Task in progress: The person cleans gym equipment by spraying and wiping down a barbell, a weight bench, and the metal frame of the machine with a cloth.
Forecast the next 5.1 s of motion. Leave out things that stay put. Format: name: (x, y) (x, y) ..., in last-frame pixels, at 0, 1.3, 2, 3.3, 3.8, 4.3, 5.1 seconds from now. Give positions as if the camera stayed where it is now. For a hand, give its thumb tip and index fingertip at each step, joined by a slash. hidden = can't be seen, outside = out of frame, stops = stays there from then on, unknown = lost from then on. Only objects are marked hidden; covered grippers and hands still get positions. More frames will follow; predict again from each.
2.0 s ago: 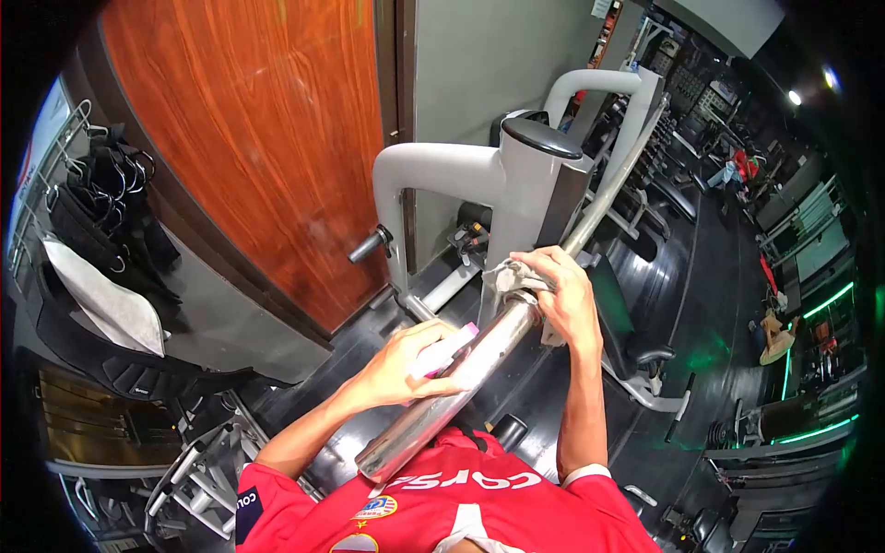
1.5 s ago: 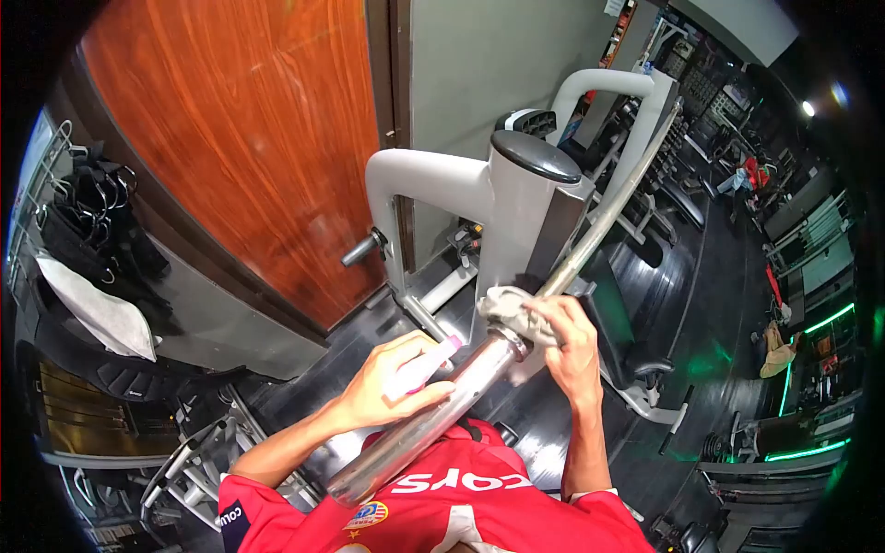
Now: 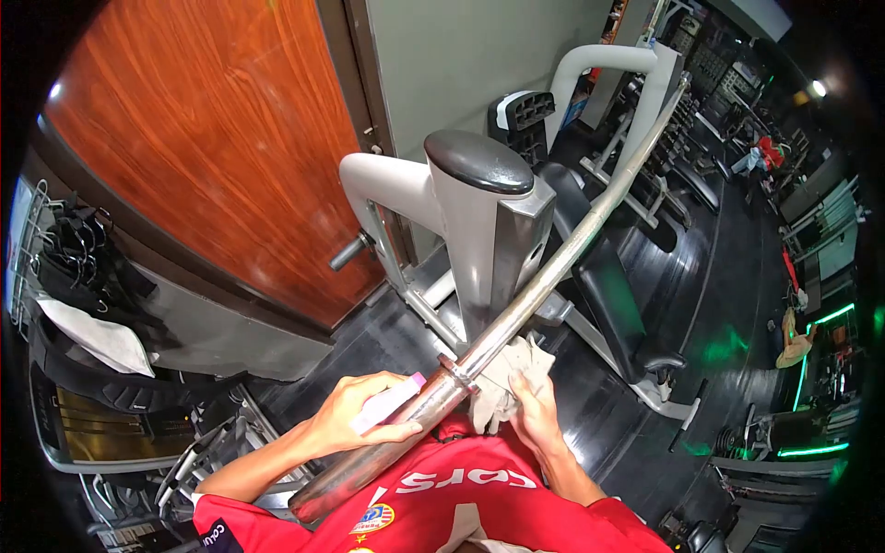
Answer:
clear spray bottle with pink nozzle: (387, 405) (388, 404) (378, 404) (510, 489) (524, 482) (542, 483) (585, 412)
beige cleaning cloth: (505, 380) (450, 367) (453, 388) (452, 398) (492, 385) (581, 357) (603, 348)
left hand: (417, 435)/(413, 388) (417, 429)/(411, 390) (407, 407)/(390, 384) (537, 460)/(500, 471) (528, 458)/(514, 464) (540, 461)/(519, 463) (599, 387)/(589, 387)
right hand: (513, 374)/(506, 352) (470, 401)/(457, 381) (477, 402)/(468, 390) (485, 386)/(455, 388) (506, 386)/(484, 374) (591, 337)/(566, 330) (611, 317)/(595, 321)

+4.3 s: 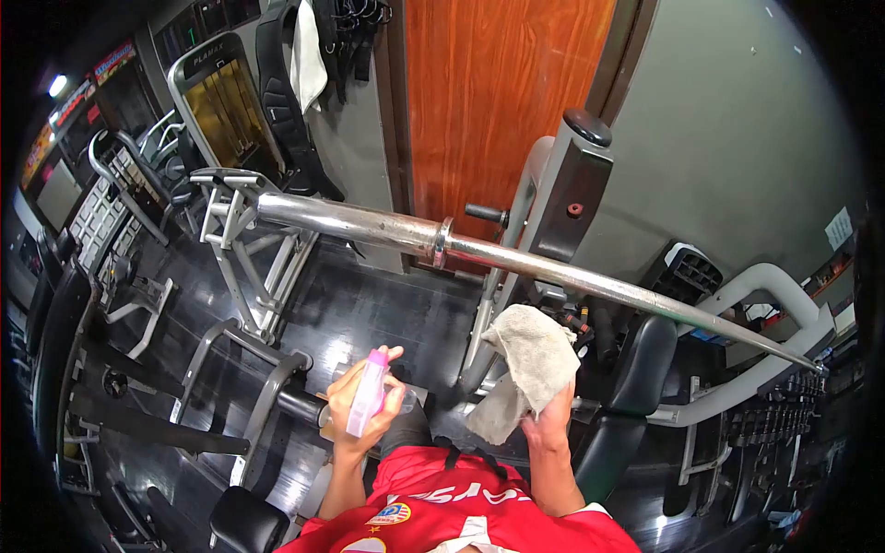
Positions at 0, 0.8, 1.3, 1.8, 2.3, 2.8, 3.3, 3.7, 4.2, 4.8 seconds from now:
clear spray bottle with pink nozzle: (371, 395) (474, 382) (496, 357) (504, 351) (508, 361) (468, 372) (466, 378) (475, 385) (464, 387) (460, 395)
beige cleaning cloth: (528, 364) (549, 417) (566, 427) (589, 412) (647, 193) (600, 257) (576, 234) (590, 128) (600, 77) (620, 150)
left hand: (396, 384)/(386, 351) (510, 382)/(504, 363) (526, 355)/(523, 327) (538, 345)/(529, 333) (537, 356)/(531, 344) (494, 367)/(490, 357) (488, 374)/(485, 363) (499, 384)/(495, 372) (488, 387)/(485, 377) (487, 392)/(484, 381)
right hand: (553, 353)/(543, 328) (584, 401)/(570, 384) (598, 418)/(587, 400) (625, 408)/(614, 381) (635, 212)/(657, 183) (627, 282)/(607, 239) (601, 266)/(591, 227) (589, 123)/(574, 110) (622, 77)/(593, 55) (624, 188)/(610, 142)

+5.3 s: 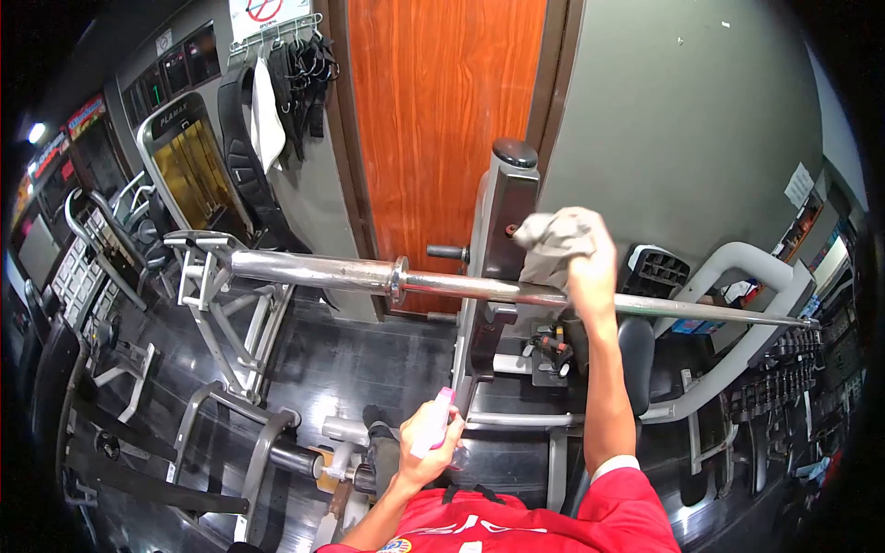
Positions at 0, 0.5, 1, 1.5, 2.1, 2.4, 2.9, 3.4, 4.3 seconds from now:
clear spray bottle with pink nozzle: (434, 426) (436, 418) (423, 420) (419, 423) (437, 447) (434, 454) (410, 463) (384, 482) (393, 486)
beige cleaning cloth: (553, 243) (539, 268) (473, 225) (494, 209) (569, 263) (453, 295) (488, 319) (428, 321) (437, 274)
left hand: (461, 420)/(456, 411) (458, 413)/(453, 405) (447, 415)/(441, 406) (442, 417)/(436, 408) (462, 443)/(457, 435) (459, 449)/(455, 439) (435, 458)/(429, 449) (403, 473)/(397, 466) (416, 480)/(410, 471)
right hand: (573, 254)/(564, 214) (552, 275)/(538, 258) (479, 243)/(477, 240) (515, 190)/(494, 177) (612, 268)/(593, 224) (480, 307)/(459, 281) (459, 345)/(452, 333) (457, 316)/(444, 305) (421, 258)/(429, 254)

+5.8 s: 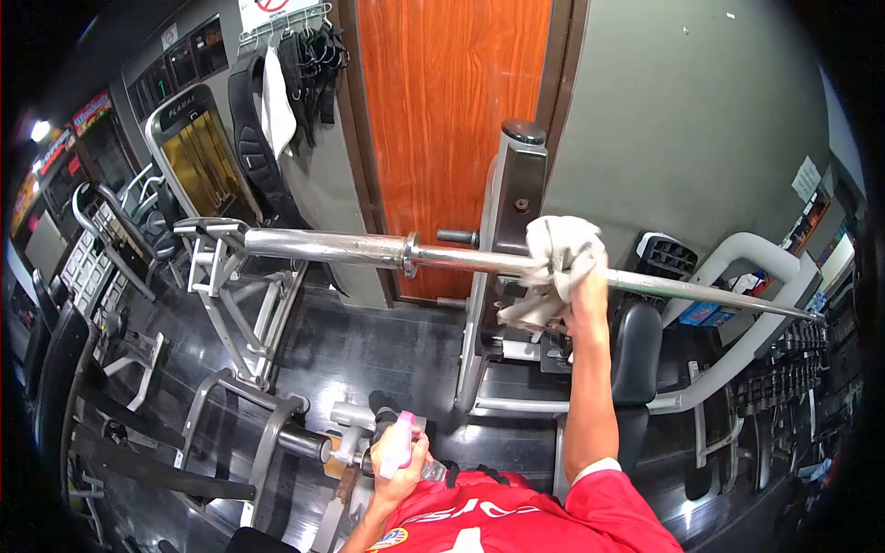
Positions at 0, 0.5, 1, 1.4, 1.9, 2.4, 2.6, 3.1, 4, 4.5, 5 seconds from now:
clear spray bottle with pink nozzle: (402, 448) (407, 471) (397, 474) (402, 454) (415, 445) (421, 427) (427, 426) (414, 433) (416, 450) (416, 447) (398, 445)
beige cleaning cloth: (556, 263) (504, 277) (500, 278) (498, 275) (508, 276) (536, 275) (535, 280) (544, 318) (493, 321) (487, 313) (531, 331)
left hand: (423, 440)/(417, 432) (429, 462)/(421, 454) (419, 466)/(413, 459) (425, 449)/(420, 442) (439, 440)/(433, 432) (445, 425)/(441, 415) (452, 424)/(449, 413) (438, 429)/(434, 420) (439, 445)/(435, 437) (438, 441)/(434, 432) (419, 440)/(414, 431)
right hand: (577, 232)/(555, 230) (505, 284)/(505, 255) (504, 282)/(505, 254) (507, 289)/(502, 263) (508, 297)/(506, 269) (529, 280)/(534, 257) (511, 289)/(511, 256) (537, 290)/(552, 271) (508, 340)/(517, 307) (473, 333)/(479, 298) (547, 332)/(542, 317)

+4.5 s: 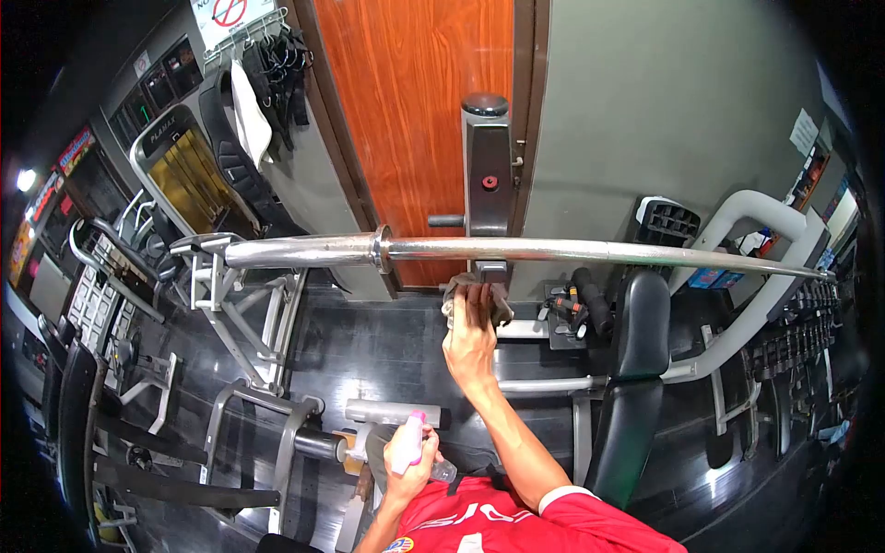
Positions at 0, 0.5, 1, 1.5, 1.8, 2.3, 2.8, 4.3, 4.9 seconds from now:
clear spray bottle with pink nozzle: (412, 445) (394, 444) (409, 427) (415, 421) (413, 424) (407, 439) (418, 439) (414, 435) (455, 412)
beige cleaning cloth: (474, 300) (523, 315) (482, 322) (506, 324) (473, 327) (486, 337) (510, 292) (499, 341) (532, 404)
left hand: (434, 437)/(430, 429) (415, 438)/(410, 429) (431, 423)/(427, 411) (439, 417)/(434, 404) (436, 420)/(430, 409) (428, 435)/(423, 424) (442, 437)/(438, 427) (436, 429)/(432, 421) (473, 407)/(470, 403)
right hand: (462, 322)/(464, 285) (540, 315)/(534, 299) (479, 343)/(481, 329) (515, 319)/(508, 306) (488, 333)/(480, 321) (504, 319)/(498, 308) (507, 304)/(512, 290) (517, 338)/(503, 314) (557, 391)/(551, 377)

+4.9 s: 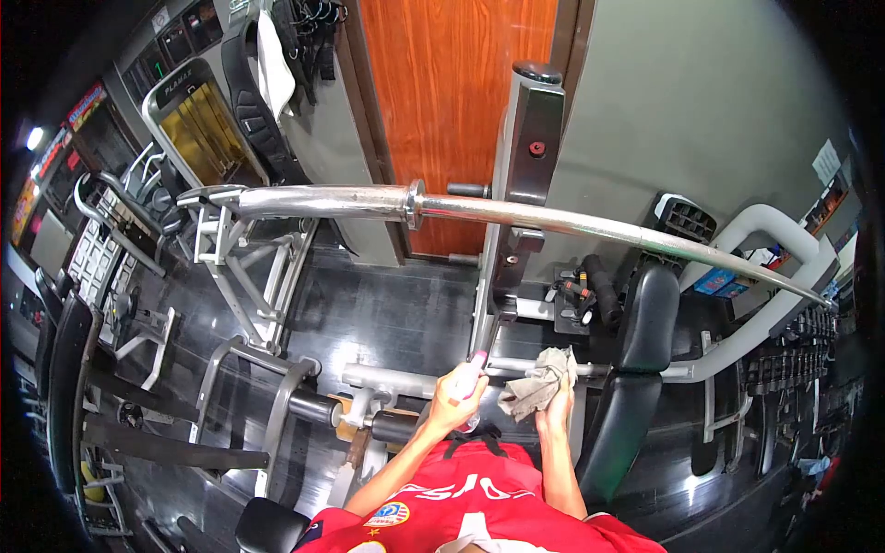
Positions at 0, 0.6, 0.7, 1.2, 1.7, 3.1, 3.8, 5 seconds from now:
clear spray bottle with pink nozzle: (466, 383) (459, 398) (454, 398) (435, 401) (435, 405) (419, 412) (411, 408) (415, 414)
beige cleaning cloth: (539, 383) (507, 319) (491, 325) (501, 338) (491, 322) (491, 337) (524, 338) (495, 317)
left hand: (485, 379)/(482, 376) (480, 397)/(477, 388) (474, 396)/(472, 387) (457, 398)/(453, 388) (455, 404)/(451, 391) (440, 409)/(436, 398) (431, 406)/(427, 394) (437, 413)/(433, 402)
right hand: (566, 372)/(560, 358) (489, 336)/(500, 322) (486, 334)/(493, 319) (505, 341)/(519, 326) (480, 343)/(491, 311) (519, 327)/(506, 317) (553, 341)/(538, 320) (517, 335)/(500, 309)

